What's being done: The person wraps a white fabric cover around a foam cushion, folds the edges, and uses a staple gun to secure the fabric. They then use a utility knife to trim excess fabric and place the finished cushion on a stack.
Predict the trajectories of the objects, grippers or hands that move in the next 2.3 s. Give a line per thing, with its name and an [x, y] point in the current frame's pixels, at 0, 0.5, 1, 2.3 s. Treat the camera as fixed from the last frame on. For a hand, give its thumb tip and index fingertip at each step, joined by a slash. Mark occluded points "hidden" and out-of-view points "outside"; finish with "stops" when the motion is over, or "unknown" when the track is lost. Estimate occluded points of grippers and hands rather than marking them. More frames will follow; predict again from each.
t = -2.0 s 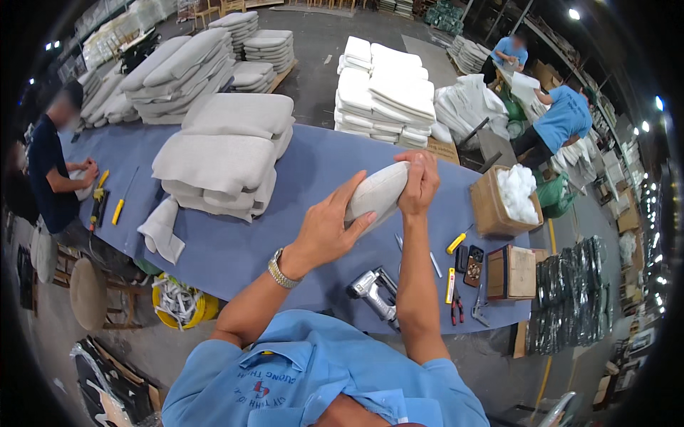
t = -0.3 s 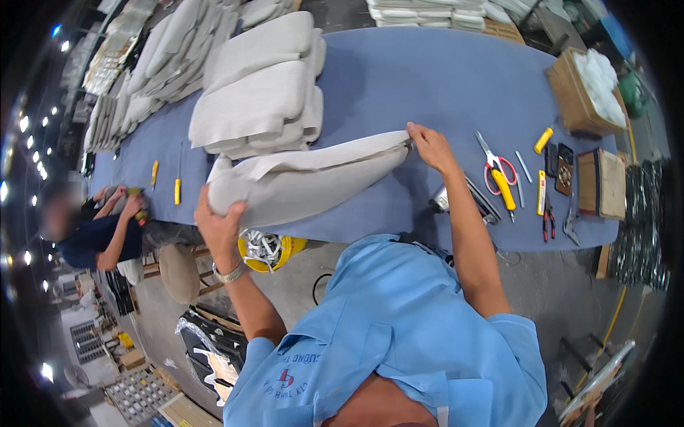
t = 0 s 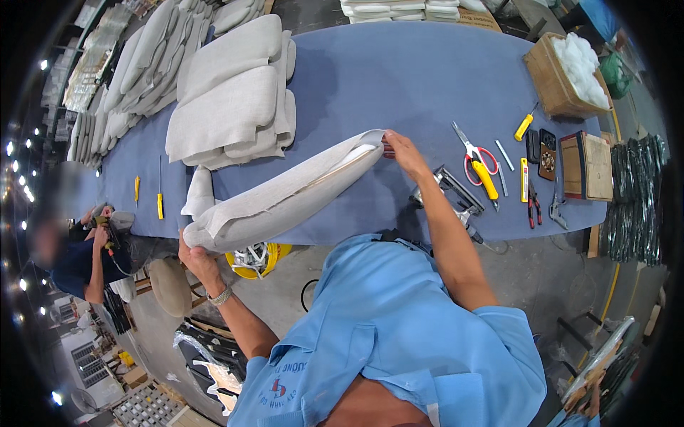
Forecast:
light grey fabric-covered cushion: [286, 195] [326, 185] [350, 185] [348, 184]
yellow utility knife: [485, 181] [485, 181] [485, 181] [503, 201]
left hand: [192, 249]/[195, 225] [227, 225]/[236, 209] [274, 217]/[278, 221] [269, 217]/[272, 221]
right hand: [388, 131]/[375, 137] [413, 123]/[405, 114] [438, 204]/[446, 187] [491, 198]/[503, 189]

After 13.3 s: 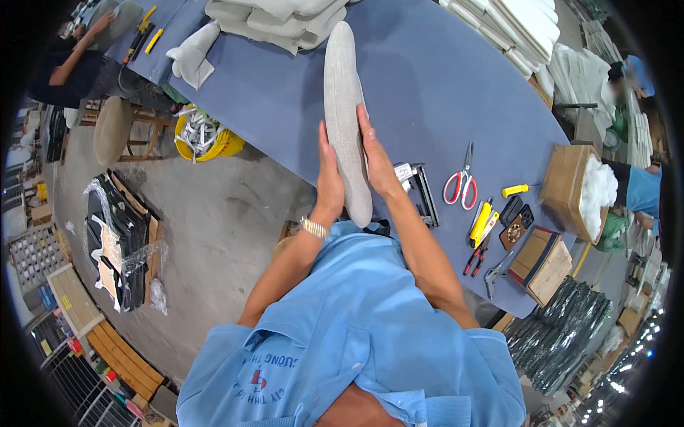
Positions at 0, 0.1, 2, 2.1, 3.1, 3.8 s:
light grey fabric-covered cushion: [345, 123] [352, 126] [333, 84] [338, 83] [378, 79] [388, 141]
left hand: [322, 140]/[324, 120] [336, 152]/[331, 131] [279, 89]/[258, 38] [283, 95]/[272, 45] [327, 131]/[342, 88] [301, 122]/[307, 122]
right hand: [375, 127]/[364, 104] [375, 132]/[365, 115] [363, 100]/[350, 55] [378, 96]/[359, 58] [376, 91]/[409, 83] [401, 170]/[407, 172]

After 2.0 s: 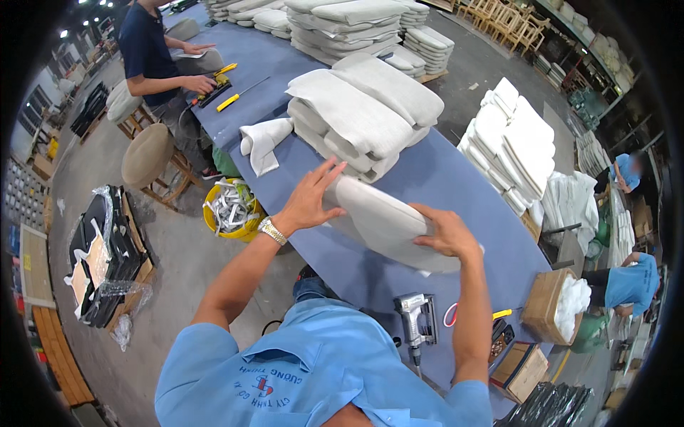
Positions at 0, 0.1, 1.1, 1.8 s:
light grey fabric-covered cushion: [390, 224] [391, 222] [415, 222] [405, 270]
left hand: [344, 213]/[342, 164] [344, 218]/[346, 173] [368, 257]/[386, 223] [341, 241]/[342, 241]
right hand: [410, 241]/[407, 204] [418, 239]/[411, 206] [415, 233]/[437, 229] [414, 295]/[416, 297]

